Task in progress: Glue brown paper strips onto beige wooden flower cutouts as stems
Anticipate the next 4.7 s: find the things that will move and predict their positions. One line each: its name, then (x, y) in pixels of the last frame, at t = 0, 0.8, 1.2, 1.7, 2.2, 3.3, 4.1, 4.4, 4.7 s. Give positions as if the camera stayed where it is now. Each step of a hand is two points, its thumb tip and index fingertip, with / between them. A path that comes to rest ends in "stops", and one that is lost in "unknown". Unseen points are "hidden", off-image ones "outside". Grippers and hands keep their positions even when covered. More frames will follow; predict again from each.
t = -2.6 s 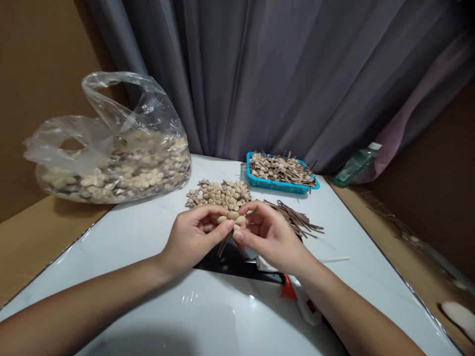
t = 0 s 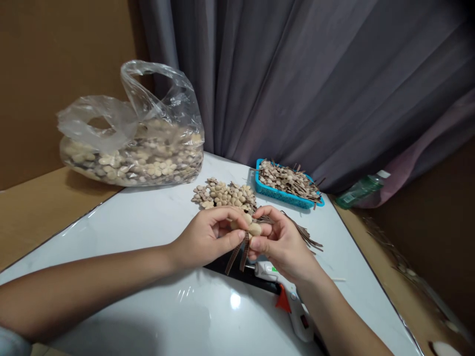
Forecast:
beige flower cutout with brown stem: (249, 227) (248, 227) (248, 227) (245, 226) (241, 227) (247, 229) (244, 240) stops
left hand: (247, 234)/(247, 232) (251, 235)/(244, 230) (250, 234)/(249, 225) (251, 236)/(251, 222) (252, 232)/(251, 210) (231, 241)/(244, 239) (248, 231)/(242, 236) (247, 231)/(241, 239) (252, 231)/(242, 240)

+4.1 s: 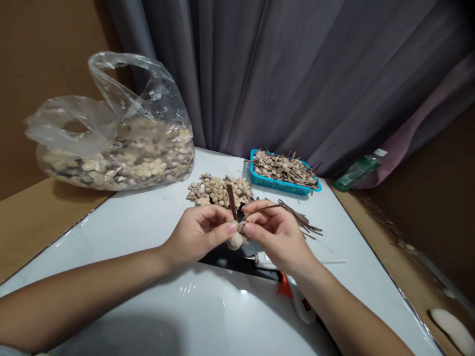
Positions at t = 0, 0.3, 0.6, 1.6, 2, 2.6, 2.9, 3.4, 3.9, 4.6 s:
beige flower cutout with brown stem: (237, 234) (237, 235) (238, 235) (242, 231) (246, 221) (242, 223) (241, 221) (239, 220) stops
left hand: (240, 225)/(235, 231) (238, 226)/(234, 234) (244, 225)/(235, 235) (236, 233)/(239, 224) (240, 223)/(237, 212) (238, 238)/(240, 218) (236, 233)/(238, 216) (238, 226)/(235, 216) (237, 228)/(232, 218) (233, 219)/(232, 207)
right hand: (245, 226)/(245, 213) (248, 227)/(252, 209) (246, 227)/(252, 209) (254, 233)/(251, 225) (251, 244)/(249, 251) (249, 216)/(249, 211) (249, 217)/(250, 211) (245, 222)/(250, 213) (242, 228)/(247, 219) (248, 217)/(238, 205)

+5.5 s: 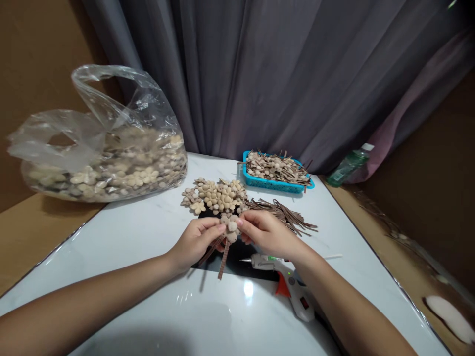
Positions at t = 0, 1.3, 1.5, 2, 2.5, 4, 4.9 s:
beige flower cutout: hidden hidden (195, 202) (214, 213) (234, 220) (234, 233) (234, 232)
white hot glue gun: (286, 273) (286, 273) (286, 273) (288, 264) (292, 237) (280, 258) (279, 259)
left hand: (227, 224)/(230, 235) (196, 200)/(200, 194) (200, 202)/(199, 199) (219, 210)/(217, 206) (237, 221)/(238, 231) (235, 224)/(234, 223) (237, 224)/(235, 224)
right hand: (236, 221)/(242, 236) (280, 206)/(283, 214) (301, 248)/(318, 266) (284, 276)/(294, 279) (278, 250)/(273, 244) (269, 266)/(266, 272) (268, 266)/(269, 275)

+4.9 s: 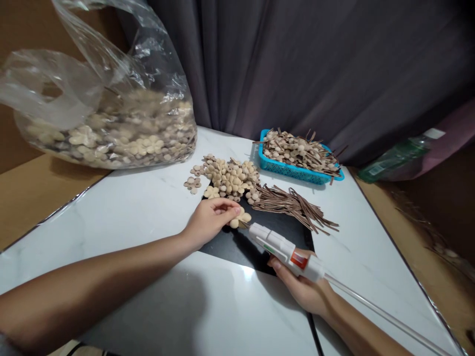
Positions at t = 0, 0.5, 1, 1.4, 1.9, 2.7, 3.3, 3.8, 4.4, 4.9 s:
white hot glue gun: (287, 255) (287, 256) (287, 258) (290, 253) (290, 252) (289, 252) (291, 252) (292, 252) (326, 267) (310, 263)
left hand: (243, 210)/(241, 208) (242, 208)/(240, 207) (241, 208)/(240, 207) (242, 210)/(241, 209) (241, 207)/(240, 207) (237, 201)/(238, 201) (240, 205)/(239, 204) (242, 209)/(242, 208) (240, 204)/(240, 201) (240, 203)/(239, 202)

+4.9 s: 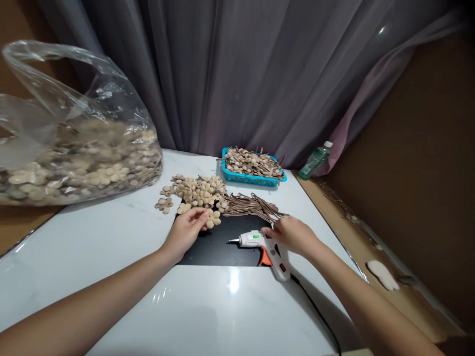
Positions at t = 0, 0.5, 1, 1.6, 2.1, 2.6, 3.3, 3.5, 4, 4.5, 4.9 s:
beige flower cutout: (212, 219) (213, 219) (225, 218) (236, 233) (238, 240) (236, 244) stops
brown paper strip: hidden (251, 201) (237, 189) (224, 204) (228, 211) (241, 207) (230, 217) (232, 214) (239, 206) (240, 206) (245, 200)
left hand: (212, 213)/(211, 213) (211, 213)/(210, 214) (217, 208)/(223, 215) (233, 222)/(235, 230) (235, 229)/(236, 237) (236, 234)/(236, 243) stops
right hand: (263, 229)/(279, 241) (251, 208)/(251, 210) (241, 186)/(238, 185) (223, 198)/(227, 206) (232, 207)/(235, 212) (246, 189)/(250, 198) (233, 209)/(236, 214) (235, 206)/(239, 213) (247, 194)/(248, 202) (249, 190)/(252, 199) (257, 184)/(261, 194)

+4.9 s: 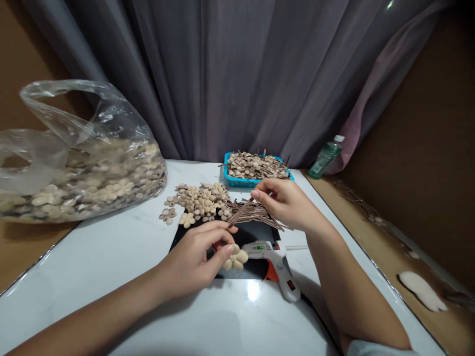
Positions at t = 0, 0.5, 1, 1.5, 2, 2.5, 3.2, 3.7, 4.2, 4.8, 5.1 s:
beige flower cutout: (236, 258) (235, 259) (232, 254) (235, 260) (234, 256) (232, 254) (217, 248) (203, 236) (202, 235) (204, 239) (204, 240)
brown paper strip: (241, 210) (233, 218) (228, 225) (240, 213) (238, 214) (233, 221) (219, 220) (231, 209) (196, 265) (193, 256) (192, 259)
left hand: (231, 247)/(234, 254) (231, 246)/(233, 254) (231, 241)/(232, 247) (231, 248)/(233, 257) (230, 245)/(233, 252) (229, 241)/(228, 248) (218, 237)/(217, 242) (204, 228)/(206, 228) (202, 227)/(204, 224) (202, 231)/(205, 229) (203, 232)/(206, 230)
right hand: (252, 192)/(258, 202) (242, 203)/(245, 215) (235, 220)/(236, 226) (254, 200)/(254, 208) (253, 201)/(253, 210) (240, 213)/(241, 220) (232, 212)/(231, 218) (244, 215)/(244, 222) (213, 255)/(210, 262) (209, 250)/(208, 253) (209, 251)/(209, 254)

